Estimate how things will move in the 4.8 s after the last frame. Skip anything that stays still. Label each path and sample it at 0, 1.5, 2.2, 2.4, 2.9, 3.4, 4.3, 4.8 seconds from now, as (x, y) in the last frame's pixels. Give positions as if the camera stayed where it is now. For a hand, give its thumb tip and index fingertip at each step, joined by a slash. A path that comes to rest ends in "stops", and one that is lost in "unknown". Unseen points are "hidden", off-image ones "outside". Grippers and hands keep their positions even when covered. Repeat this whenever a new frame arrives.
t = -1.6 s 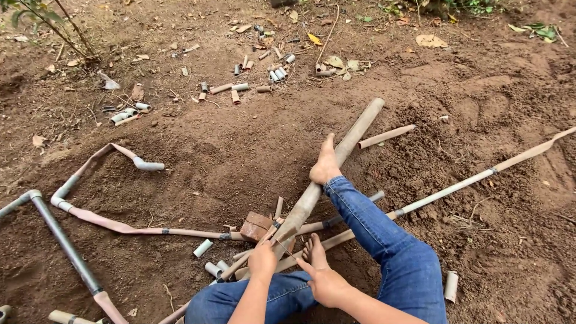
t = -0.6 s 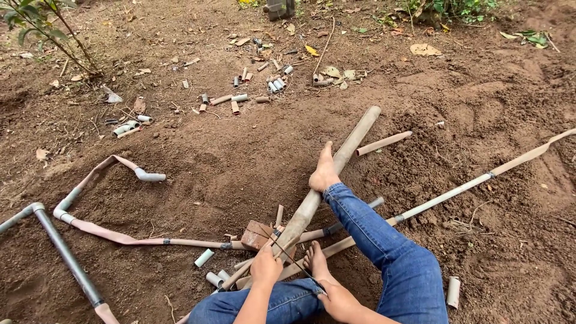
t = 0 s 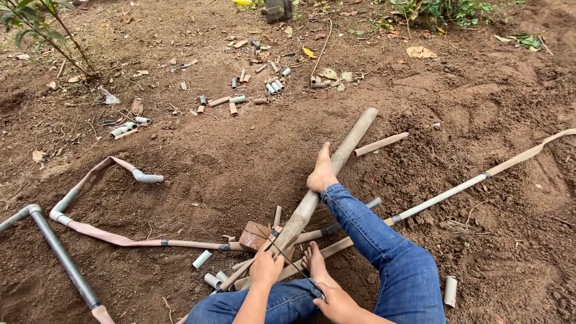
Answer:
left hand: (279, 256)/(275, 258) (272, 262)/(274, 259) (271, 261)/(271, 253) (267, 257)/(270, 254) stops

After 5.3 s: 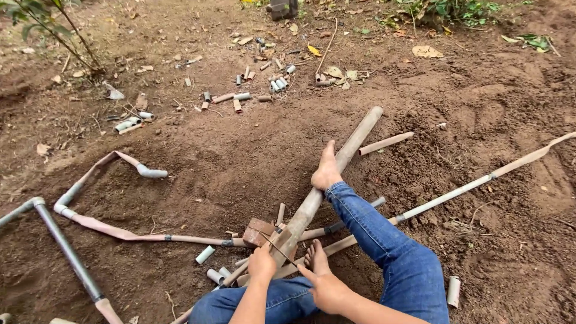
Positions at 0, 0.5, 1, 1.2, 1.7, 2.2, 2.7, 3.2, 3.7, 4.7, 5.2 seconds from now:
hand saw with thin blade and dark handle: (284, 256) (285, 259) (288, 257) (290, 260) stops
right hand: (329, 148)/(332, 148) (318, 171)/(331, 143) (327, 156)/(332, 147) (340, 144)/(327, 153) (339, 143)/(328, 162) (339, 142)/(326, 164) (340, 145)/(327, 164) (329, 151)/(333, 149) (336, 148)/(330, 156) (339, 144)/(327, 162) (339, 144)/(327, 164)

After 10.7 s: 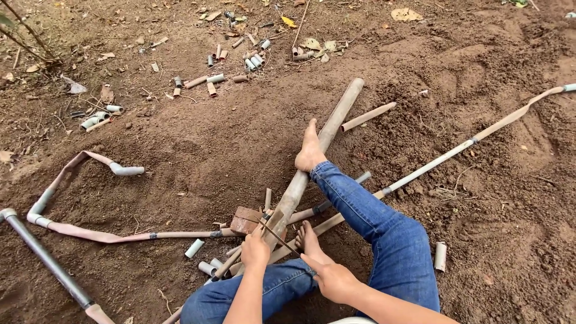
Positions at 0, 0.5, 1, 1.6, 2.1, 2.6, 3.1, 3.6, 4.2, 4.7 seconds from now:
hand saw with thin blade and dark handle: (282, 241) (284, 242) (287, 245) (282, 237) (284, 241) (290, 248) (290, 249) (300, 223) (285, 239) (283, 241)
left hand: (262, 237)/(262, 232) (264, 237)/(263, 235) (266, 235)/(264, 236) (265, 235)/(264, 230) (261, 235)/(262, 227) (260, 235)/(260, 230) (265, 233)/(262, 229) (274, 237)/(266, 230) (264, 233)/(262, 229) (264, 237)/(262, 231)
right hand: (319, 120)/(310, 140) (313, 128)/(314, 133) (318, 116)/(313, 139) (319, 116)/(314, 141) (321, 119)/(312, 140) (321, 118)/(312, 139) (320, 119)/(319, 141) (320, 267)/(322, 242) (308, 266)/(307, 284) (310, 266)/(308, 259)

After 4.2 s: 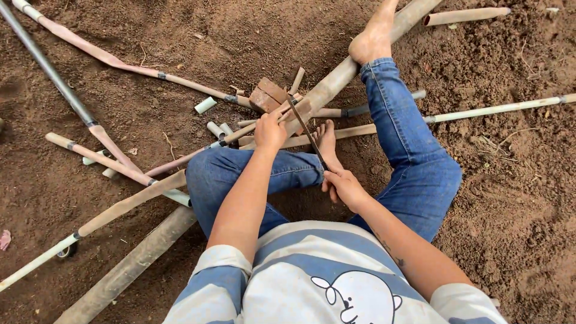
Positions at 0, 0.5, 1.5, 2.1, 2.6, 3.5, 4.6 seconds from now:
left hand: (282, 121)/(280, 117) (279, 126)/(279, 119) (278, 127)/(282, 117) (278, 130)/(276, 123) stops
right hand: (324, 168)/(317, 184) (324, 169)/(322, 161) (334, 172)/(331, 185) (329, 166)/(350, 127) (329, 172)/(318, 167) (323, 165)/(345, 132) (330, 172)/(319, 168)

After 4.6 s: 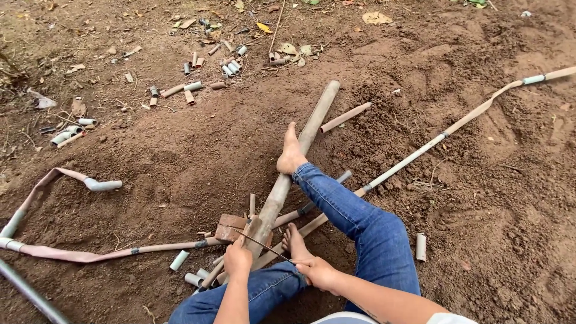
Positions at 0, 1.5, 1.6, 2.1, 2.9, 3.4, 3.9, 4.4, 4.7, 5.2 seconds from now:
right hand: (299, 267)/(290, 267) (300, 272)/(296, 280) (296, 267)/(295, 275) (295, 265)/(288, 268) (292, 267)/(286, 263) (297, 269)/(292, 275) (301, 270)/(295, 276) (299, 279)/(293, 276) (296, 281)/(293, 274) (283, 162)/(292, 126)

